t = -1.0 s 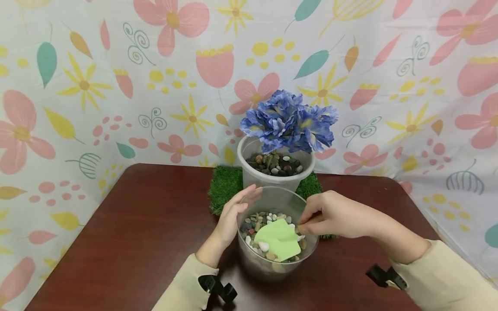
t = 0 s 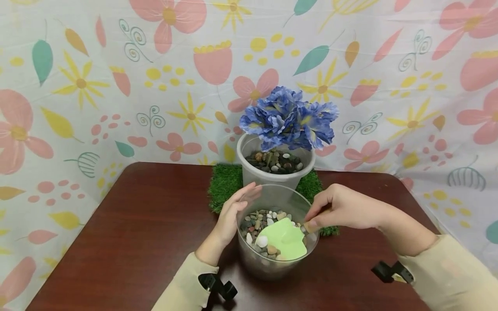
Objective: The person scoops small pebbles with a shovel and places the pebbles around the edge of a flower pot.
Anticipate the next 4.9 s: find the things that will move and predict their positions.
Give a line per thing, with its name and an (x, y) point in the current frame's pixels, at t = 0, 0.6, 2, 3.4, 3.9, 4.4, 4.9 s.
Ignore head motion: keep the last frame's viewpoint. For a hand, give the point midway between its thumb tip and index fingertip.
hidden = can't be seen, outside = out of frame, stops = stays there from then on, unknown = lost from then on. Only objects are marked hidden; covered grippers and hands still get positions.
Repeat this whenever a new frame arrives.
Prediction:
small green shovel with wooden handle: (291, 237) (290, 233) (295, 221) (305, 192) (317, 184) (327, 175) (332, 166)
scoop of small pebbles: (266, 246) (264, 242) (264, 225) (278, 186) (288, 177) (298, 166) (305, 159)
right hand: (316, 226) (317, 222) (323, 213) (335, 190) (346, 184) (354, 176) (358, 168)

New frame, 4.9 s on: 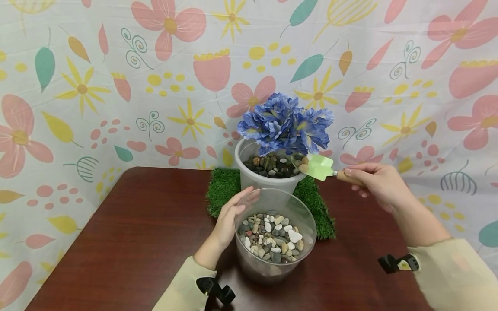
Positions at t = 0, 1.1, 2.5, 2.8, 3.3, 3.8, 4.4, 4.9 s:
small green shovel with wooden handle: (328, 170) (332, 159) (330, 149) (328, 145) (326, 154) (327, 164) (326, 168) (324, 177)
right hand: (353, 172) (350, 159) (347, 151) (343, 149) (342, 157) (344, 168) (340, 174) (335, 192)

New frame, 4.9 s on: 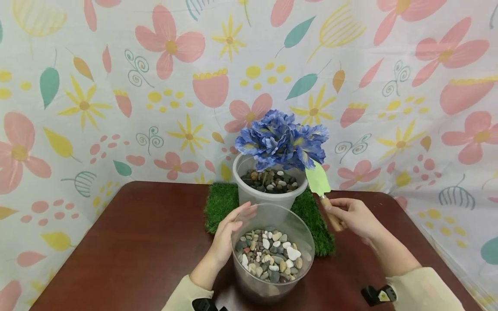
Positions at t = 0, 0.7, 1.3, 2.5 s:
small green shovel with wooden handle: (321, 190) (329, 200) (328, 213) (327, 241)
right hand: (332, 205) (338, 214) (340, 231) (342, 260)

